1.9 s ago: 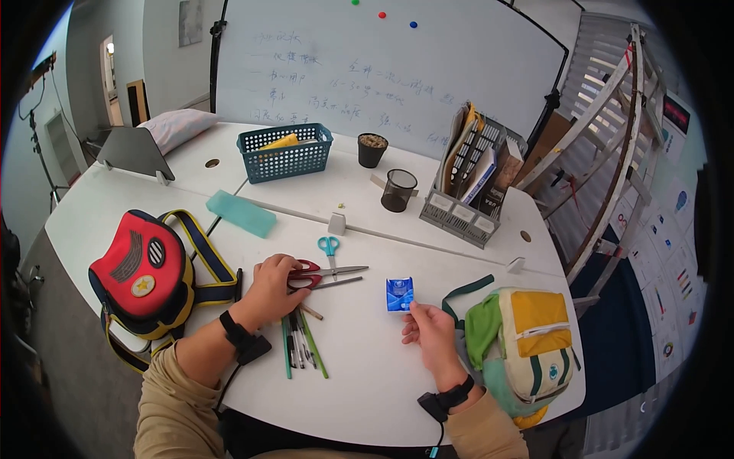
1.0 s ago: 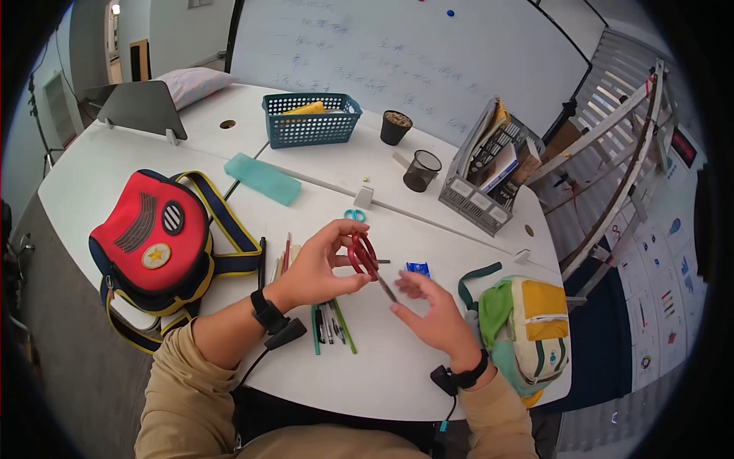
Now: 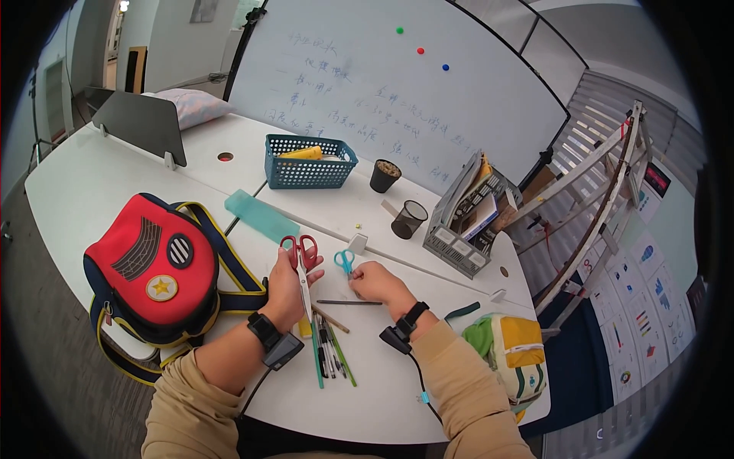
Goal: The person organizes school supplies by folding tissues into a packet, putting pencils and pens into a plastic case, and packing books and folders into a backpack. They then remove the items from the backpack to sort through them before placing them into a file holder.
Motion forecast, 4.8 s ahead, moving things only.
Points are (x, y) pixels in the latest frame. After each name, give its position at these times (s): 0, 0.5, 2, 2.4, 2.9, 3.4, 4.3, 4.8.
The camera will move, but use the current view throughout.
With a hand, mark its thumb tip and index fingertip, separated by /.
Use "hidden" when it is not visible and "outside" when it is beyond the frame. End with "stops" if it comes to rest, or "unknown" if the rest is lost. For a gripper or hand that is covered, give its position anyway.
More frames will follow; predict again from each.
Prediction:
red-handled scissors: (302, 264) (313, 247) (453, 192) (420, 197) stops
small turquoise scissors: (345, 264) (323, 273) (449, 203) (420, 210) stops
blue tissue packet: (409, 316) (409, 316) (409, 316) (409, 316) (409, 316) (409, 316) (406, 328) (439, 217)
left hand: (281, 248)/(306, 246) (297, 243)/(326, 242) (306, 248)/(324, 249) (306, 247)/(319, 249) (282, 241)/(293, 241) (298, 248)/(303, 247) (324, 270)/(323, 263) (338, 281)/(336, 274)
right hand: (348, 283)/(352, 283) (323, 296)/(325, 294) (433, 204)/(434, 206) (420, 210)/(426, 212) (429, 222)/(429, 223) (414, 306)/(414, 294) (409, 324)/(408, 313) (443, 221)/(450, 216)

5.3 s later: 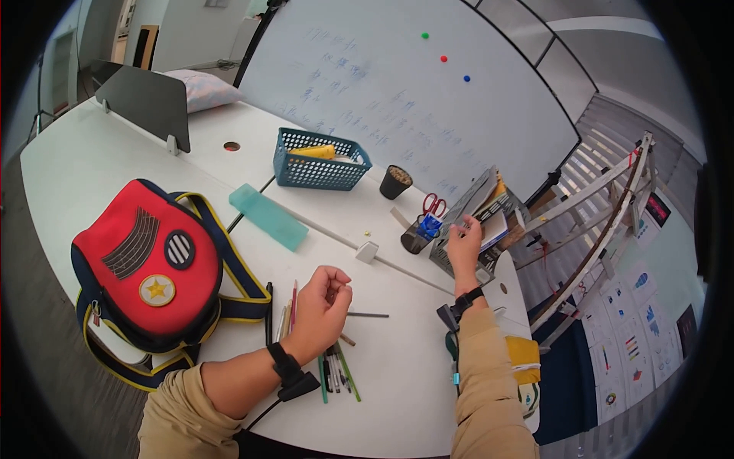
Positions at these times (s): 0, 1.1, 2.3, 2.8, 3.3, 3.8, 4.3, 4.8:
gray pencil: (362, 314) (391, 289) (419, 303) (407, 298) (406, 298) (409, 300) (412, 301) (418, 302)
translucent teal pencil case: (268, 217) (268, 217) (268, 217) (283, 236) (291, 244) (291, 246) (318, 241) (340, 275)
left hand: (349, 288)/(346, 281) (332, 275)/(332, 268) (311, 271)/(310, 245) (325, 282)/(315, 253) (326, 282)/(313, 248) (324, 287)/(315, 260) (323, 262)/(326, 251) (364, 298)/(364, 282)
right hand: (454, 226)/(465, 217) (404, 295)/(400, 286) (411, 287)/(395, 291) (403, 291)/(391, 291) (404, 291)/(391, 292) unknown

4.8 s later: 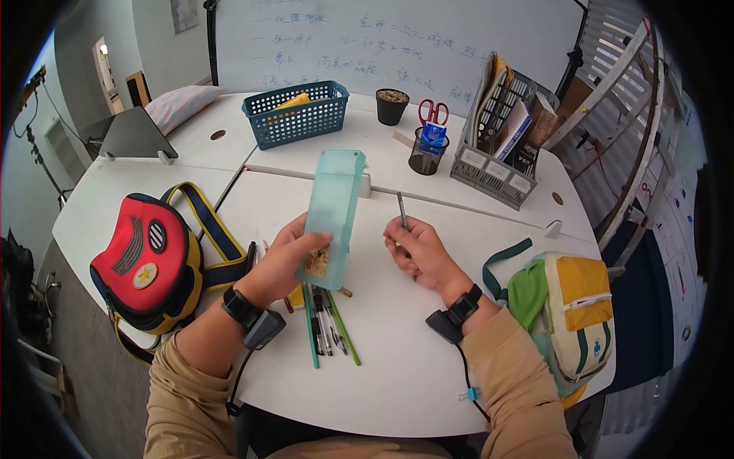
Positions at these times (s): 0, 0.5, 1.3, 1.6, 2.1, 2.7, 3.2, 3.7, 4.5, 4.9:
gray pencil: (405, 227) (394, 232) (406, 232) (409, 234) (399, 248) (386, 245) (385, 247) (394, 240) (405, 232) (407, 221)
translucent teal pencil case: (333, 218) (351, 239) (332, 222) (354, 216) (370, 232) (352, 257) (353, 263) (368, 247) (364, 255) (369, 255)
left hand: (328, 234)/(338, 217) (360, 261)/(348, 227) (342, 245)/(331, 204) (335, 239)/(331, 205) (364, 275)/(348, 233) (353, 257)/(339, 249) (354, 258)/(341, 255) (312, 221)/(315, 236) (316, 230)/(311, 244) (292, 235)/(293, 226)
right hand: (393, 223)/(388, 236) (372, 244)/(367, 243) (364, 262)/(380, 216) (403, 226)/(393, 216) (385, 221)/(379, 223) (361, 249)/(359, 246) (362, 255)/(359, 250) (391, 225)/(372, 236) (392, 233)/(397, 218) (404, 217)/(400, 209)

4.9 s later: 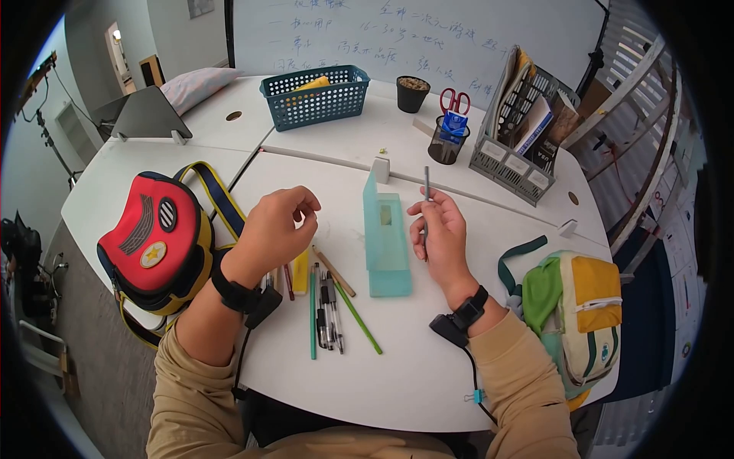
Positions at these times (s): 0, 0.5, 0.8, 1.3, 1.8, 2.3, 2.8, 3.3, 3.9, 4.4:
gray pencil: (427, 209) (405, 220) (398, 224) (396, 221) (405, 215) (414, 218) (419, 212) (420, 212) (420, 211) (379, 228)
lime green pencil: (356, 314) (356, 314) (356, 314) (356, 314) (356, 314) (356, 314) (356, 314) (368, 325) (345, 201) (363, 227)
left hand: (308, 217)/(310, 208) (331, 256)/(386, 218) (330, 252)/(365, 233) (336, 247)/(339, 238) (344, 248)/(350, 233) (348, 234)/(352, 227) (345, 312)/(359, 303) (358, 324)/(363, 317) (339, 203)/(349, 208) (364, 234)/(369, 218)
right hand: (424, 204)/(420, 196) (406, 210)/(400, 201) (397, 219)/(392, 210) (395, 220)/(394, 210) (405, 214)/(406, 208) (413, 208)/(409, 201) (425, 200)/(414, 198) (426, 199)/(415, 197) (423, 201)/(419, 198) (380, 226)/(376, 222)

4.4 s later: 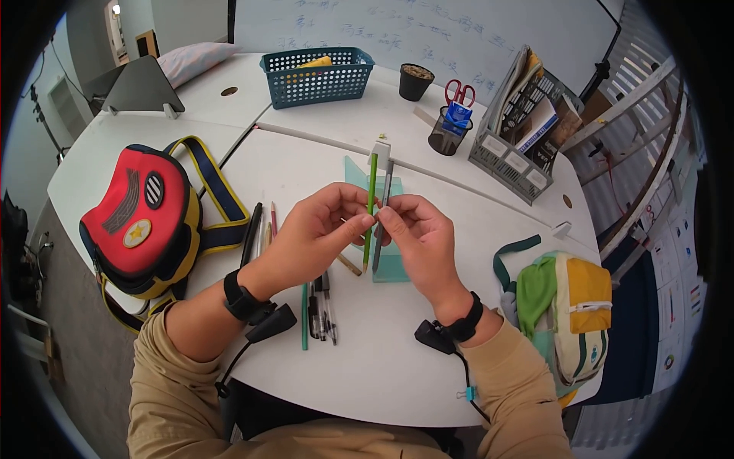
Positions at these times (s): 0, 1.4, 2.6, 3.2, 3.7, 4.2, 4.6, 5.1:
gray pencil: (383, 215) (390, 216) (386, 214) (417, 185) (414, 186) (409, 190) (378, 212) (367, 218)
lime green pencil: (369, 212) (380, 216) (389, 200) (415, 182) (412, 183) (404, 187) (370, 217) (359, 222)
teal pencil: (304, 313) (304, 313) (304, 313) (304, 313) (302, 316) (320, 255) (339, 228) (346, 236)
left hand: (367, 220)/(373, 203) (367, 235)/(370, 219) (335, 202)/(341, 193) (302, 256)/(287, 258) (304, 271)/(289, 269) (300, 203)/(283, 208) (321, 195)/(313, 194) (332, 210)/(329, 205)
right hand: (384, 212)/(380, 208) (387, 222)/(383, 221) (383, 226)/(393, 209) (405, 201)/(425, 195) (402, 203)/(421, 197) (395, 211)/(417, 201) (367, 245)/(386, 221) (361, 255)/(372, 226)

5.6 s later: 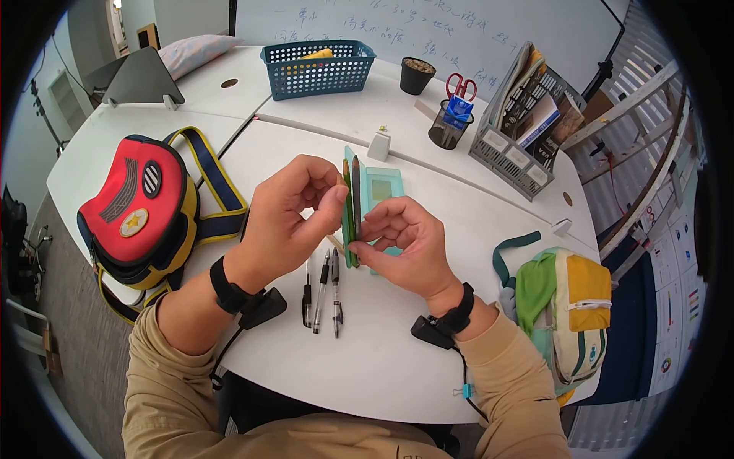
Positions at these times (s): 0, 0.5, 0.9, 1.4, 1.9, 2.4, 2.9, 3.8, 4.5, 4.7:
gray pencil: (356, 209) (359, 209) (366, 206) (366, 199) (377, 210) (389, 204) (401, 189) (390, 195) (380, 210) (364, 197)
lime green pencil: (350, 211) (352, 212) (358, 209) (358, 201) (368, 210) (380, 204) (395, 191) (383, 196) (370, 210) (356, 197)
teal pencil: (345, 221) (347, 221) (350, 217) (348, 211) (358, 212) (370, 204) (387, 193) (376, 196) (361, 211) (348, 196)
left hand: (340, 195)/(335, 189) (340, 189)/(341, 184) (348, 193)/(355, 181) (359, 216)/(363, 201) (362, 230)/(367, 215) (365, 219)/(374, 190) (350, 192)/(356, 181) (352, 197)/(357, 187) (371, 230)/(374, 214) (359, 217)/(361, 210)
right hand: (356, 248)/(369, 221) (357, 247)/(372, 220) (355, 247)/(372, 218) (355, 243)/(369, 216) (354, 245)/(355, 232) (364, 233)/(365, 225) (385, 205)/(386, 199) (377, 216)/(378, 204) (365, 236)/(364, 223) (361, 230)/(361, 212)

